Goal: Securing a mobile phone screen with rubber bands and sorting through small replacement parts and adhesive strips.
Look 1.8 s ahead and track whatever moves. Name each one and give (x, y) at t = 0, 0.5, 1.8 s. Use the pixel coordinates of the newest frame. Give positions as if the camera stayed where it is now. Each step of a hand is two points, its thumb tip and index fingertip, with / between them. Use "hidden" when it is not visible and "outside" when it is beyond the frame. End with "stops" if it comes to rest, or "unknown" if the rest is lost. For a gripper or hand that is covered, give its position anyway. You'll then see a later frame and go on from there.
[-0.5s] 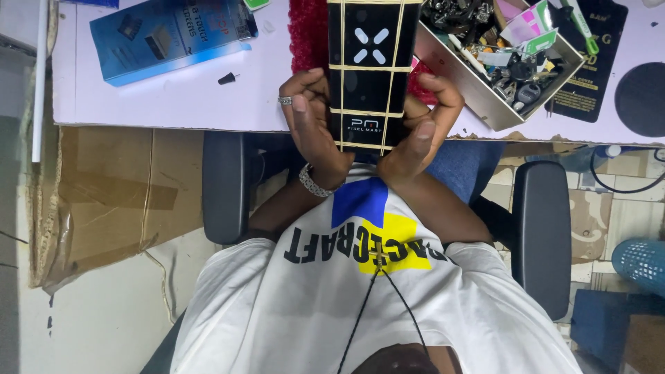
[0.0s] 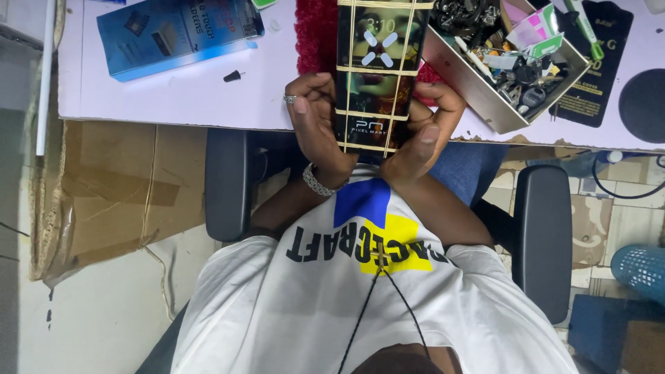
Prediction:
black phone wrapped in rubber bands: (376, 73) (377, 73) (377, 90)
left hand: (290, 103)/(314, 81) (299, 103)/(325, 82) (316, 143)/(323, 121)
right hand: (436, 133)/(425, 92) (427, 129)/(429, 87) (344, 158)/(428, 79)

